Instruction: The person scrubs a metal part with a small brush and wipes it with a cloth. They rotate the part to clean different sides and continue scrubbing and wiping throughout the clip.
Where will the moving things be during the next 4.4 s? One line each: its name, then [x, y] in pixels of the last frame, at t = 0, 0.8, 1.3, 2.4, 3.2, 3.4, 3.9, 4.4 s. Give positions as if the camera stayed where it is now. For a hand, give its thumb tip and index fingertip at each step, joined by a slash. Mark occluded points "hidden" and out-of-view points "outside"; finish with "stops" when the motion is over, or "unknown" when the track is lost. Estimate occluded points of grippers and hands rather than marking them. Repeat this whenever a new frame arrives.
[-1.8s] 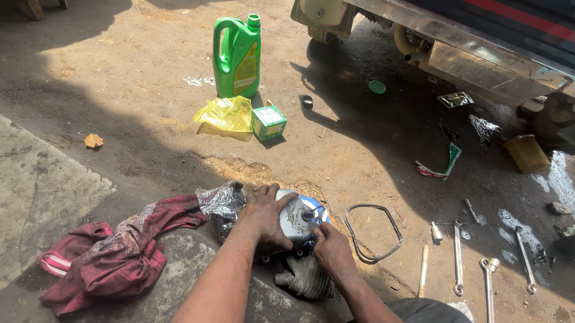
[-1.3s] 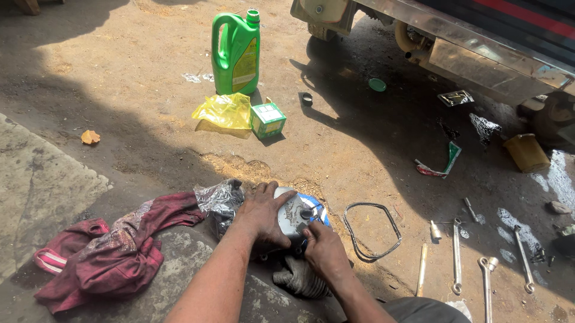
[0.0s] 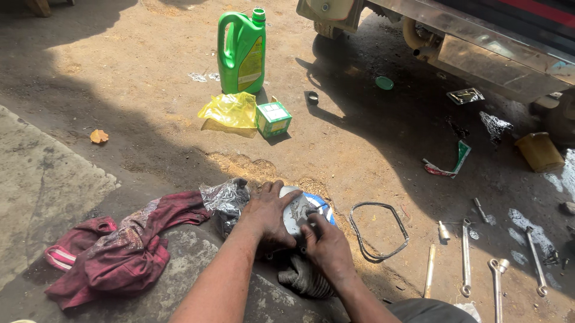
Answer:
flat metal scraper blade: [305, 221] [302, 219] [311, 219] [305, 226] [320, 227] [320, 228] [316, 223] [312, 227]
right hand: [302, 227]/[305, 218] [299, 225]/[305, 223] [305, 219]/[315, 223] [301, 230]/[311, 232] [310, 236]/[315, 235] [310, 234]/[316, 232] [315, 226]/[321, 224] [311, 235]/[310, 228]

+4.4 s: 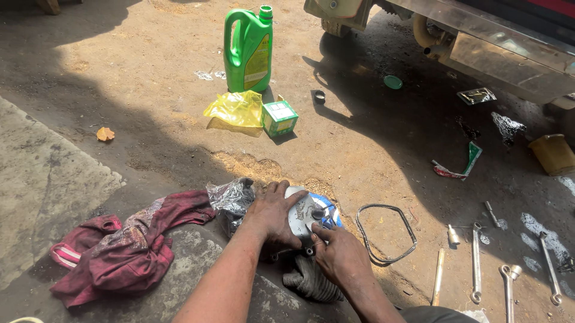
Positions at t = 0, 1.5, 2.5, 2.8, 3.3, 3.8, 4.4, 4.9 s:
flat metal scraper blade: [317, 229] [313, 232] [317, 219] [312, 210] [309, 209] [312, 204] [313, 203] [305, 214]
left hand: [295, 250]/[305, 191] [297, 247]/[302, 179] stops
right hand: [316, 237]/[315, 230] [309, 243]/[313, 219] [309, 224]/[313, 213] [314, 215]/[313, 203] [317, 221]/[308, 203] [315, 210]/[312, 199] [314, 209]/[313, 194] [309, 223]/[307, 209]

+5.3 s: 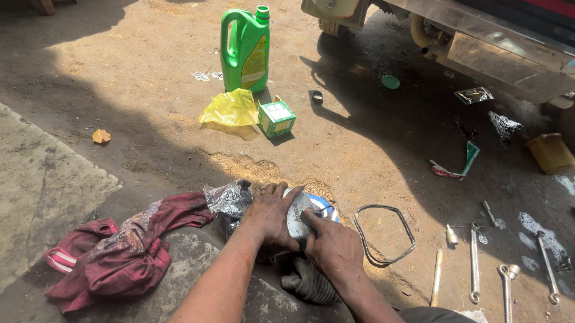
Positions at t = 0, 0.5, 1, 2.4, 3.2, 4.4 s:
flat metal scraper blade: [307, 220] [312, 219] [306, 221] [302, 224] [337, 221] [335, 221]
right hand: [312, 234]/[307, 212] [315, 229]/[313, 213] [309, 229]/[308, 215] [301, 232]/[297, 211] [316, 224]/[309, 210] [313, 222]/[308, 210]

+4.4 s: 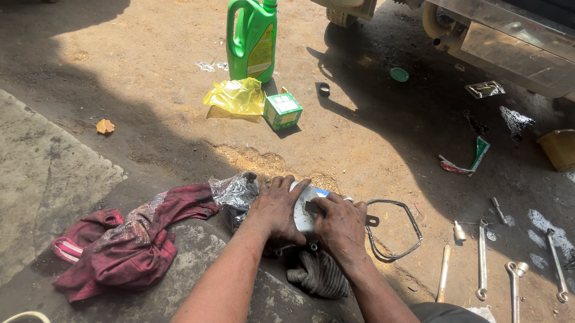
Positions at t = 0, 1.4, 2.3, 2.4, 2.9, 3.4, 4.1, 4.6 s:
flat metal scraper blade: [342, 214] [352, 208] [341, 209] [340, 209] [342, 210] [343, 211] [342, 227] [343, 218]
right hand: [319, 216]/[314, 203] [328, 215]/[317, 205] [318, 213]/[309, 208] [317, 215]/[309, 209] [321, 216]/[311, 206] [317, 214]/[311, 207] [306, 215]/[304, 213] [313, 210]/[313, 209]

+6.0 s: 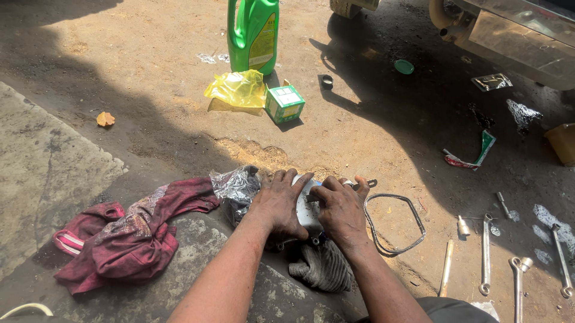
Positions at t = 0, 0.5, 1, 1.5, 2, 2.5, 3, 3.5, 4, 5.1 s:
flat metal scraper blade: [345, 190] [346, 189] [346, 189] [345, 189] [347, 192] [350, 196] [345, 185] [371, 217] [399, 251] [399, 251]
blue and white striped cloth: [319, 184] [319, 184] [319, 184] [319, 184] [319, 184] [319, 184] [319, 184] [319, 184] [354, 198] [313, 187]
left hand: [303, 239]/[309, 171] [303, 238]/[311, 171] [303, 239]/[310, 172] [304, 239]/[310, 171] [300, 240]/[308, 171] [301, 239]/[309, 172] [302, 238]/[309, 170] [303, 240]/[309, 171] [303, 238]/[305, 166] [299, 228]/[307, 164]
right hand: [319, 199]/[310, 194] [320, 198]/[311, 194] [319, 203]/[309, 192] [318, 203]/[307, 194] [321, 195]/[312, 191] [328, 199]/[317, 191] [323, 203]/[310, 189] [353, 207]/[347, 209] [385, 187]/[373, 197] [308, 214]/[307, 192]

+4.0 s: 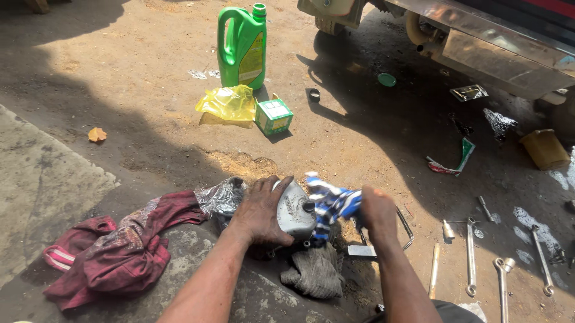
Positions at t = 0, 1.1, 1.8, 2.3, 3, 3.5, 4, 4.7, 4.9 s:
silver metal engine cover: [289, 212] [283, 221] [285, 221] [285, 222] [286, 222] [292, 211] stops
flat metal scraper blade: [364, 251] [364, 251] [364, 251] [364, 251] [364, 251] [364, 251] [364, 247] [321, 226] [331, 218]
blue and white striped cloth: [333, 203] [294, 194] [296, 193] [293, 185] [297, 181] [310, 239] [308, 278] stops
left hand: [290, 245]/[289, 176] [285, 235]/[291, 173] [288, 242]/[294, 174] [294, 227]/[299, 169] [290, 247]/[293, 178] stops
right hand: [366, 192]/[356, 203] [293, 221]/[292, 200] [295, 225]/[290, 206] [289, 212]/[289, 190] [292, 196]/[296, 178] [310, 271]/[315, 277] [354, 245]/[358, 235] [315, 229]/[317, 237] [325, 224]/[326, 226]

